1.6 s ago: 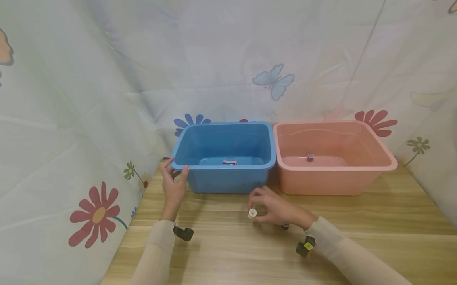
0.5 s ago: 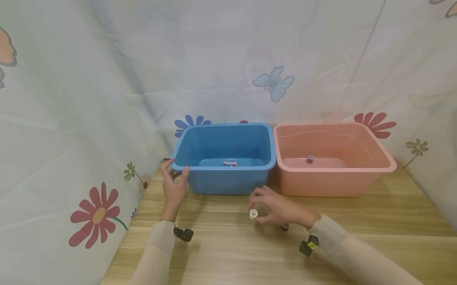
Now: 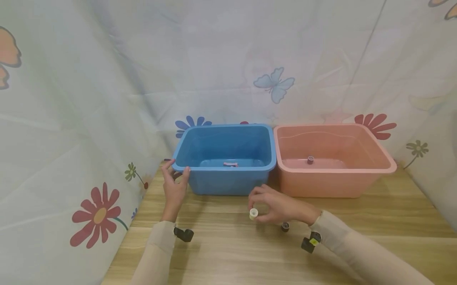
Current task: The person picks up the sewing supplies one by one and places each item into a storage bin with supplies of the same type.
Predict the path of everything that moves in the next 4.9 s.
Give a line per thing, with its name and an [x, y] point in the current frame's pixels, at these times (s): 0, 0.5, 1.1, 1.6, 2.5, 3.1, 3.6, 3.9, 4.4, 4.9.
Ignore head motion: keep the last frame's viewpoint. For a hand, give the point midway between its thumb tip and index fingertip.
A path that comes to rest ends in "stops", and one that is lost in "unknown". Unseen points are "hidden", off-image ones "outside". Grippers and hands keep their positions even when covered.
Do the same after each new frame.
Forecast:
pale yellow thread spool: [253, 214] [253, 212] [252, 208] [254, 203] [258, 193] [265, 184] [273, 177] [278, 171] [282, 165] [285, 156]
right hand: [247, 214] [246, 212] [246, 208] [247, 204] [253, 195] [258, 186] [267, 179] [270, 174] [274, 166] [277, 159]

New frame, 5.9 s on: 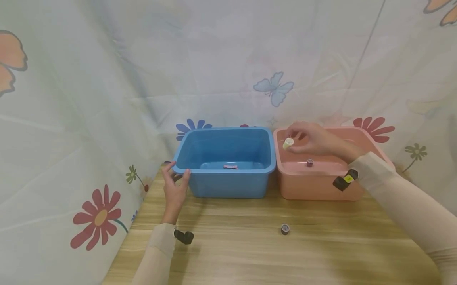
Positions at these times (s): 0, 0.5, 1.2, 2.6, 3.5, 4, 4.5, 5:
pale yellow thread spool: [288, 143] [289, 136] [288, 129] [299, 125] [307, 124] [314, 125] [320, 125] [325, 126]
right hand: [280, 144] [281, 138] [280, 132] [291, 127] [299, 127] [306, 128] [312, 127] [316, 129]

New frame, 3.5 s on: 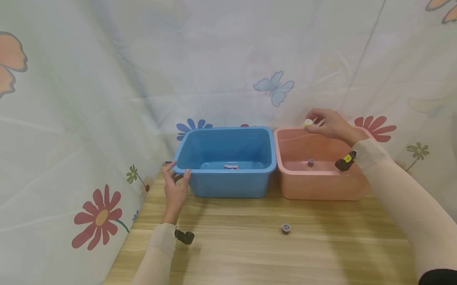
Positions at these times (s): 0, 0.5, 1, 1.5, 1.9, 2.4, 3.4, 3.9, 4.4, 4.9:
pale yellow thread spool: [308, 123] [314, 124] [321, 124] [326, 126] [328, 126] [330, 125] [331, 126] [323, 163] hidden hidden
right hand: [300, 127] [307, 127] [312, 127] [316, 129] [319, 129] stops

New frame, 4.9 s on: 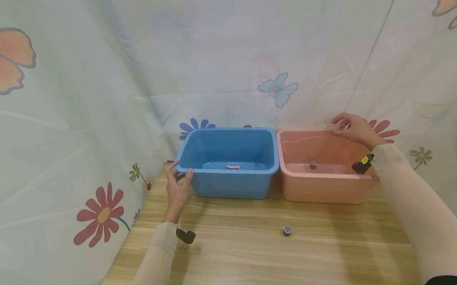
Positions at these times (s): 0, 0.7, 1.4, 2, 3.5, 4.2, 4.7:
right hand: [323, 130] [321, 130] [319, 132] [316, 133] [316, 141] [314, 147] [313, 152]

